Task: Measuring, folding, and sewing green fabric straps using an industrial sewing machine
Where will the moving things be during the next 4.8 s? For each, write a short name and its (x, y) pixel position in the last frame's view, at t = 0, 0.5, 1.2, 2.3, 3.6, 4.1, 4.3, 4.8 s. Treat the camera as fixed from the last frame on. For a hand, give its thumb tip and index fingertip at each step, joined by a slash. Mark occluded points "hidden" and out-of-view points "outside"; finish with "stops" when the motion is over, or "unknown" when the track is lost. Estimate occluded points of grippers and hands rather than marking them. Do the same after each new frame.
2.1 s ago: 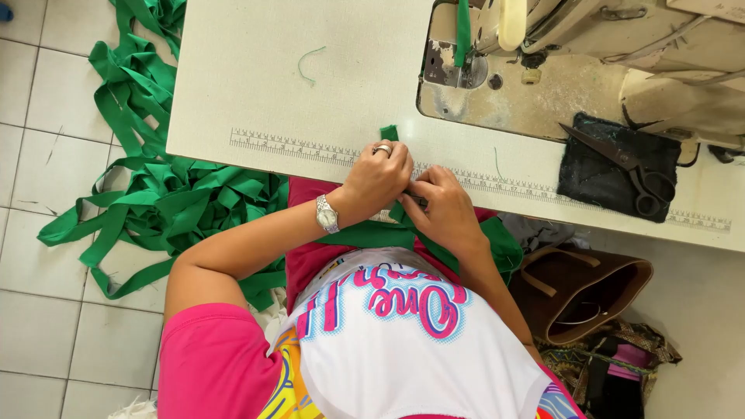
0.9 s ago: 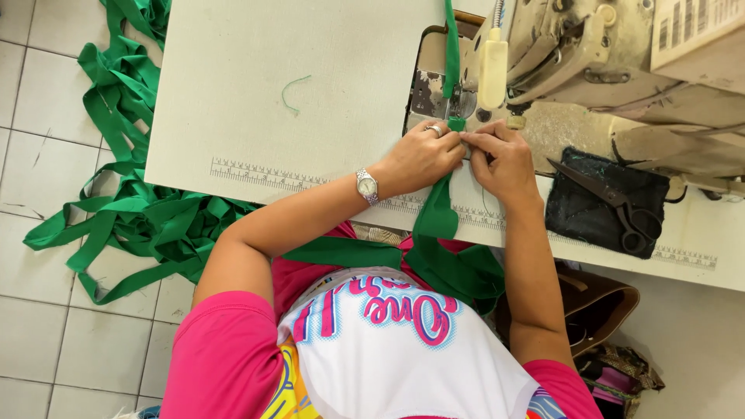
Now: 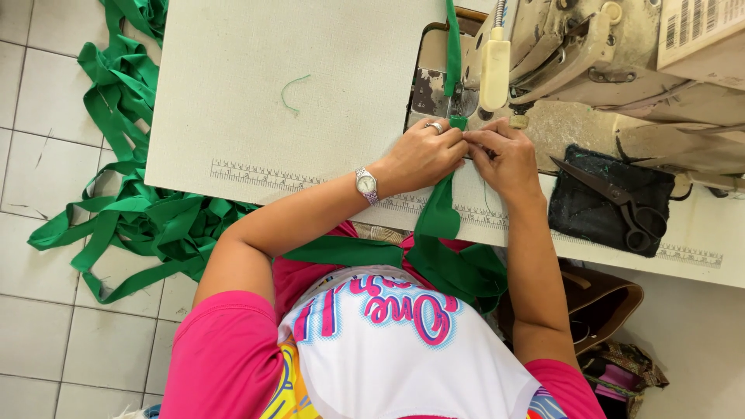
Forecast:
left hand: (465, 155)/(461, 147) (464, 153)/(460, 148) (457, 161)/(457, 150) (457, 171)/(454, 151) (451, 151)/(450, 129) (451, 149)/(444, 129) (451, 140)/(451, 114) (463, 167)/(437, 156)
right hand: (465, 141)/(464, 135) (463, 143)/(462, 136) (466, 141)/(462, 134) (468, 138)/(463, 138) (461, 140)/(457, 120) (466, 140)/(456, 126) (464, 142)/(457, 123) (478, 148)/(474, 135)

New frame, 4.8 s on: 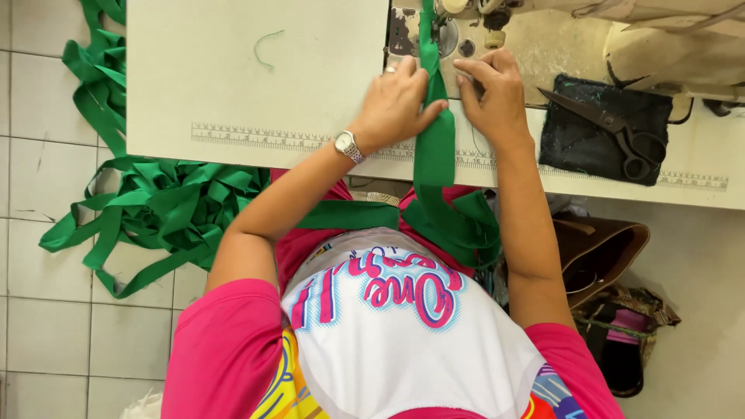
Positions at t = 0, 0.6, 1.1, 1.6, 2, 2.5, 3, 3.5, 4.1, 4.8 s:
long green fabric strap: (434, 151) (402, 179) (403, 200) (419, 213) (419, 211) (418, 207) (408, 179) (408, 171) (399, 196) (419, 197)
left hand: (447, 101)/(420, 93) (404, 204)/(402, 189) (406, 210)/(401, 172) (404, 192)/(415, 188) (403, 191)/(413, 179) (423, 178)/(418, 160) (407, 101)/(423, 89) (419, 104)/(417, 103) (405, 164)/(392, 144) (405, 163)/(415, 155)
right hand: (461, 76)/(455, 62) (426, 156)/(432, 138) (419, 172)/(411, 160) (427, 177)/(422, 176) (426, 170)/(427, 179) (422, 165)/(420, 175) (426, 151)/(425, 165) (427, 116)/(425, 127) (426, 140)/(425, 127) (416, 157)/(414, 160)

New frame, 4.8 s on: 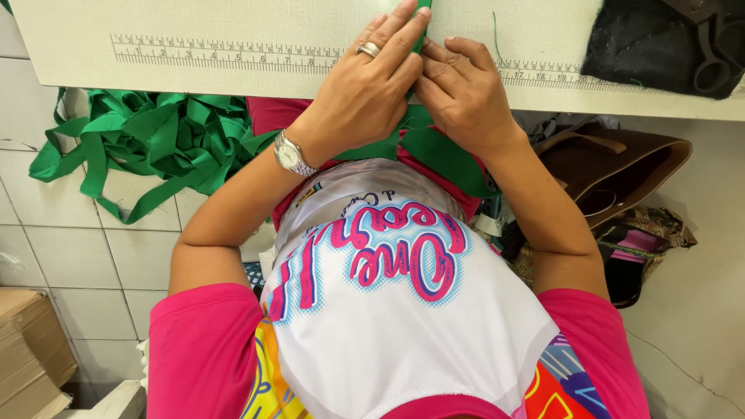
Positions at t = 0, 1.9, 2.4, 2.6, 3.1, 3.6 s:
long green fabric strap: (419, 126) (386, 119) (386, 138) (402, 129) (418, 136) (417, 125)
left hand: (401, 79)/(414, 65) (394, 85)/(406, 60) (397, 99)/(387, 78) (390, 102)/(389, 91) (399, 99)/(413, 77) (398, 103)/(411, 80)
right hand: (415, 70)/(413, 74) (440, 18)/outside (407, 70)/(404, 67) (408, 72)/(399, 67) (414, 80)/(419, 91) (416, 78)/(421, 84)

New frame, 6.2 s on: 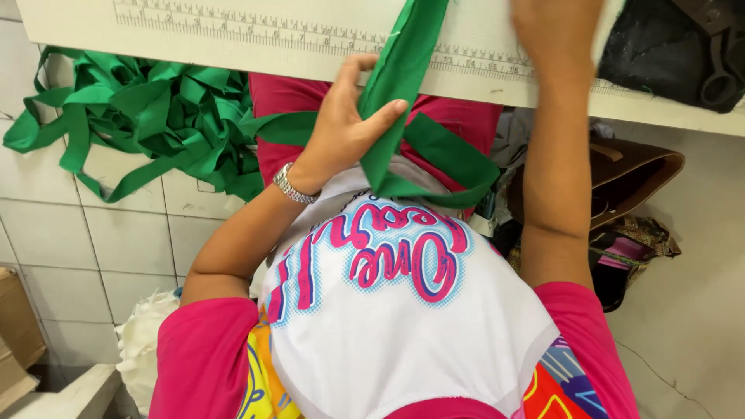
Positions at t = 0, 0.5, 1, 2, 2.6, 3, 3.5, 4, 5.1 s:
long green fabric strap: (390, 128) (417, 129) (424, 127) (434, 103) (418, 158) (426, 140) (421, 122) (420, 115) (432, 76)
black metal scissors: (710, 23) (684, 60) (657, 97) (712, 69) stops
left hand: (403, 103)/(386, 64) (424, 74)/(430, 51) (420, 69)/(421, 68) (419, 130)/(421, 121) (426, 134)/(430, 134) (424, 102)/(419, 86) (431, 53)/(429, 55) (445, 50)/(443, 42) (459, 3)/outside

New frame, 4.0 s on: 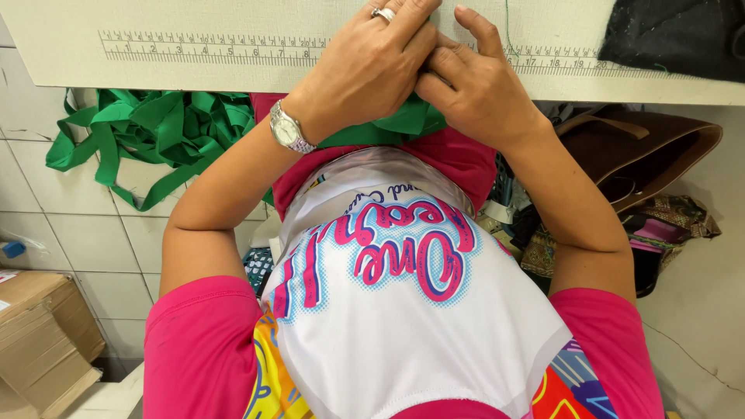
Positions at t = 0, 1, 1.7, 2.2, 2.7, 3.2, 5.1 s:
long green fabric strap: (405, 119) (412, 76) (412, 64) (394, 125) (406, 124) (416, 84) (373, 124)
left hand: (422, 49)/(421, 39) outside outside (399, 91)/(398, 54) (395, 92)/(398, 84) (407, 62)/(418, 48) (388, 92)/(393, 52)
right hand: (427, 57)/(427, 82) outside/(437, 26) unknown

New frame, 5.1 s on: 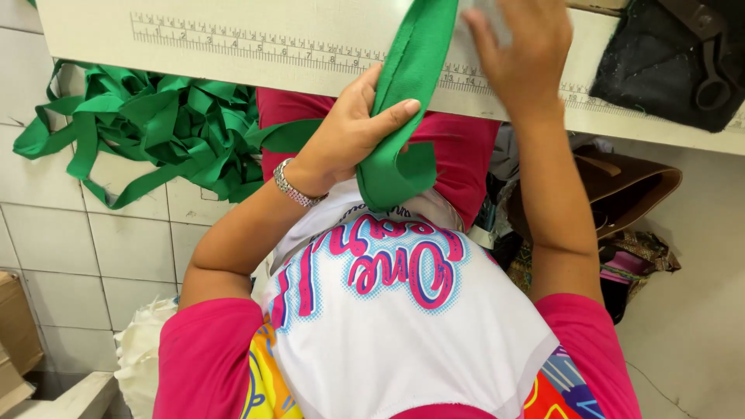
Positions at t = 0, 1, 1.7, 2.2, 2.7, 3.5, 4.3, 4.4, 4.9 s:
long green fabric strap: (398, 134) (440, 68) (425, 87) (429, 78) (410, 109) (427, 110) (419, 98) (421, 94) hidden
left hand: (419, 105)/(422, 72) (425, 102)/(439, 84) (455, 12)/(459, 2) outside (432, 79)/(433, 51) (429, 80)/(444, 63) (453, 18)/(457, 8) (462, 5)/(459, 1) unknown

